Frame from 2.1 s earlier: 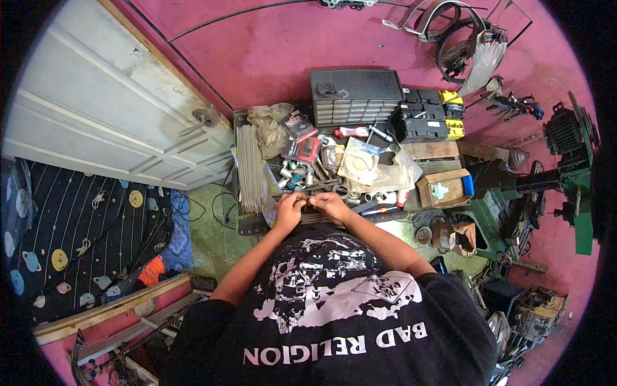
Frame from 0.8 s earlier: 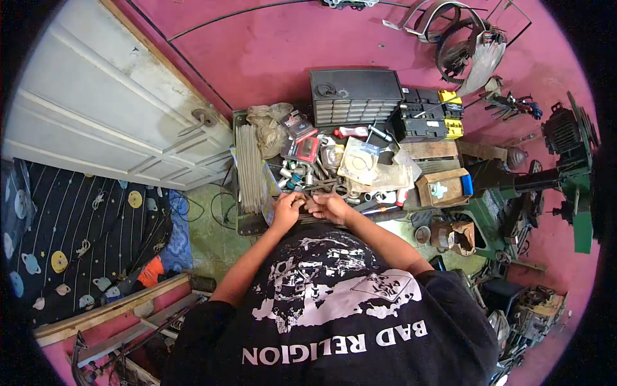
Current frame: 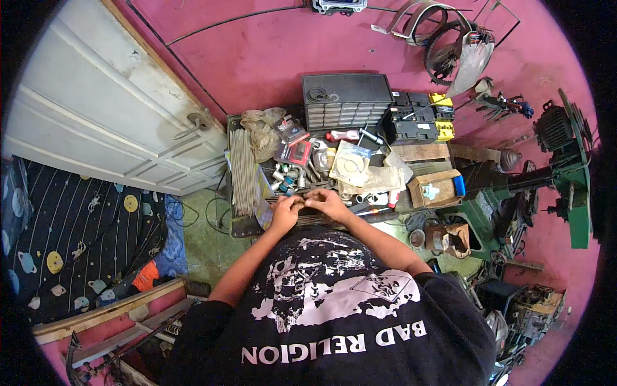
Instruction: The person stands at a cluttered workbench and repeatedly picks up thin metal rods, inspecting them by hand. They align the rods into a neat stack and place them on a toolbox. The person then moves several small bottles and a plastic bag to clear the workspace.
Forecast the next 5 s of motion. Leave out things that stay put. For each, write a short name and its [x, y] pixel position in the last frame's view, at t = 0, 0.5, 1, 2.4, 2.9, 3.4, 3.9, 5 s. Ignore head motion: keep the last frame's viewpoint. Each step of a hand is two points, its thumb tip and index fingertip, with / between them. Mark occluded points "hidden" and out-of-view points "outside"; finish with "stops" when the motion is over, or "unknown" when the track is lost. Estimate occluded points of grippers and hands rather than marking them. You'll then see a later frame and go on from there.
thin metal rod: [304, 201] [321, 212] [329, 214] [316, 218] hidden hidden hidden hidden
thin metal rod: hidden hidden hidden hidden hidden [284, 197] [305, 198] [330, 216]
left hand: [302, 205]/[300, 202] [312, 220]/[307, 218] [309, 221]/[301, 222] [309, 224]/[303, 225] [296, 216]/[292, 212] [284, 211]/[283, 202] [303, 206]/[302, 199] [325, 216]/[326, 213]
right hand: [309, 201]/[307, 199] [334, 212]/[336, 208] [355, 213]/[352, 210] [333, 217]/[332, 215] [316, 215]/[315, 213] [300, 206]/[302, 203] [309, 204]/[312, 200] [335, 214]/[331, 213]

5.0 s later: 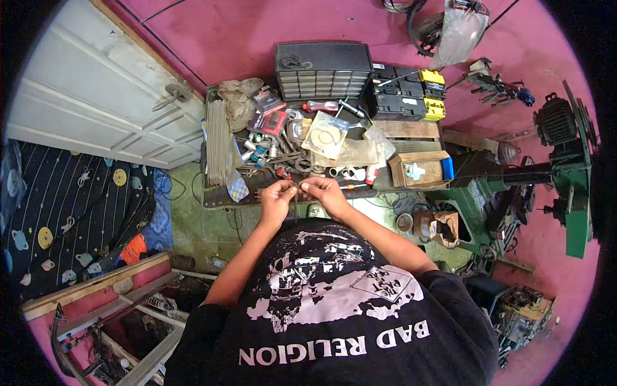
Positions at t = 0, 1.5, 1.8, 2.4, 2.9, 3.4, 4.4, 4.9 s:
thin metal rod: [298, 188] [309, 194] [309, 192] [310, 193] [309, 194] [310, 194] [309, 198] [306, 204]
left hand: [294, 188]/[295, 185] [307, 194]/[304, 193] [307, 196]/[306, 194] [308, 200]/[306, 200] [304, 201]/[303, 207] stops
right hand: [302, 186]/[299, 185] [311, 194]/[316, 194] [310, 190]/[314, 193] [313, 185]/[314, 189] [323, 180]/[314, 188] [323, 180]/[313, 192] [324, 182]/[308, 197] [322, 187]/[312, 194]

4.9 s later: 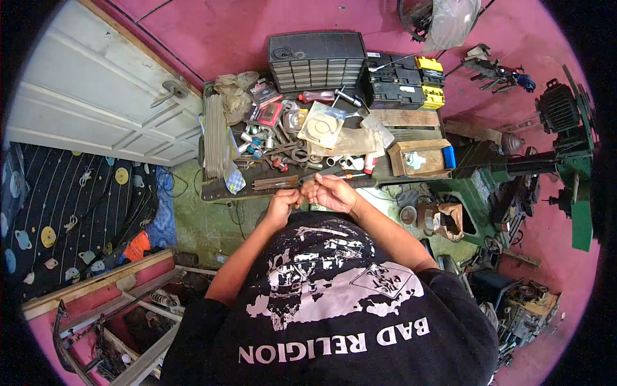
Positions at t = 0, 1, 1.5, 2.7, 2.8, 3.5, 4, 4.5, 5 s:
thin metal rod: [303, 194] [302, 189] [292, 180] [299, 191] [299, 191] [296, 188] [297, 180] [297, 174] [298, 170]
left hand: [297, 190]/[299, 202] [297, 188]/[293, 202] [296, 190]/[294, 202] [294, 188]/[289, 204] [294, 190]/[287, 204] [293, 194]/[291, 196] [298, 183]/[294, 176] [296, 173]/[294, 169] [295, 168]/[299, 164]
right hand: [319, 175]/[308, 183] [318, 171]/[308, 196] [320, 172]/[305, 187] [312, 172]/[302, 188] [312, 171]/[302, 188] [302, 180]/[303, 185] [300, 179]/[302, 177] [301, 173]/[303, 169] [303, 168]/[302, 165]

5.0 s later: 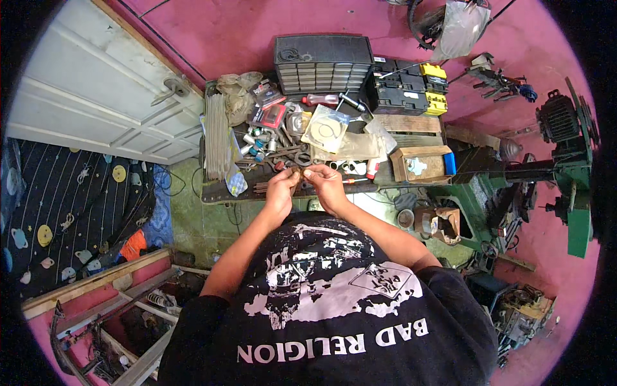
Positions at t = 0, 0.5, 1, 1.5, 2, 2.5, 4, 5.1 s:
thin metal rod: [301, 175] [306, 175] [297, 179] [286, 184] [305, 182] [302, 183] [292, 184] hidden
left hand: [298, 172]/[302, 168] [301, 175]/[301, 169] [295, 168]/[299, 164] [281, 168]/[284, 164] [303, 185]/[301, 180] [280, 187]/[274, 187] [283, 188]/[279, 186] [251, 176]/[251, 172]
right hand: [306, 172]/[305, 170] [308, 173]/[309, 169] [304, 169]/[304, 168] [310, 170]/[307, 170] [312, 176]/[313, 176] [323, 174]/[326, 176] [302, 182]/[308, 184] [273, 183]/[274, 174]

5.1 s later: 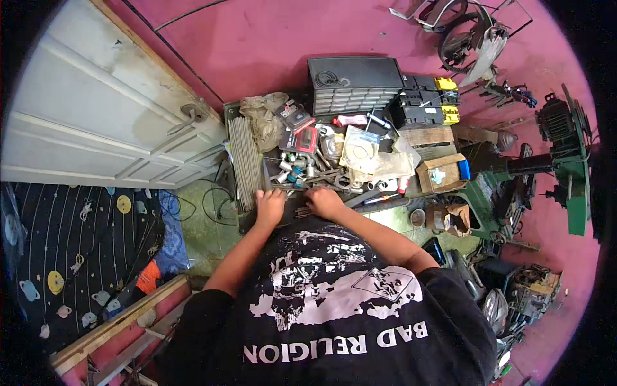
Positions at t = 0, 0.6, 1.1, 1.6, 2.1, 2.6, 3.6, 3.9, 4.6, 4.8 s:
thin metal rod: [294, 191] [299, 193] [300, 198] [298, 201] [298, 198] [296, 197] [304, 208] [300, 198] stops
left hand: [284, 200]/[283, 195] [297, 199]/[295, 195] [298, 199]/[295, 193] [298, 201]/[293, 197] [297, 201]/[295, 195] [299, 201]/[295, 195] [304, 206]/[301, 200] stops
right hand: [309, 206]/[308, 196] [304, 193]/[307, 188] [303, 198]/[305, 194] [301, 204]/[304, 198] [302, 197]/[305, 193] [297, 198]/[297, 192] [299, 200]/[303, 200] [302, 196]/[302, 191] [299, 199]/[304, 196] [300, 197]/[303, 196]

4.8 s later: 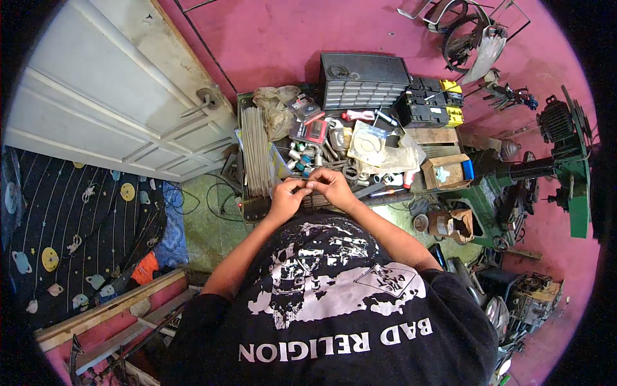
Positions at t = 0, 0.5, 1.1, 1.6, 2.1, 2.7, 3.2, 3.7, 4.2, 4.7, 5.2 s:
thin metal rod: [308, 188] [311, 191] [301, 184] [314, 189] [338, 190] [343, 190] [334, 195] [330, 198] hidden hidden hidden
left hand: [309, 190]/[306, 187] [305, 185]/[302, 182] [300, 181]/[297, 184] [316, 190]/[310, 189] [338, 196]/[334, 193] [325, 203]/[318, 203] [321, 202]/[317, 202] [324, 202]/[321, 202] [294, 187]/[292, 180] [294, 188]/[293, 182] [309, 186]/[306, 182]
right hand: [308, 185]/[311, 184] [310, 182]/[311, 179] [306, 180]/[310, 180] [316, 189]/[318, 187] [340, 184]/[340, 187] [365, 173]/[367, 174] [354, 182]/[358, 184] [336, 197]/[346, 198] [315, 188]/[315, 184] [310, 187]/[311, 184] [321, 184]/[321, 177]

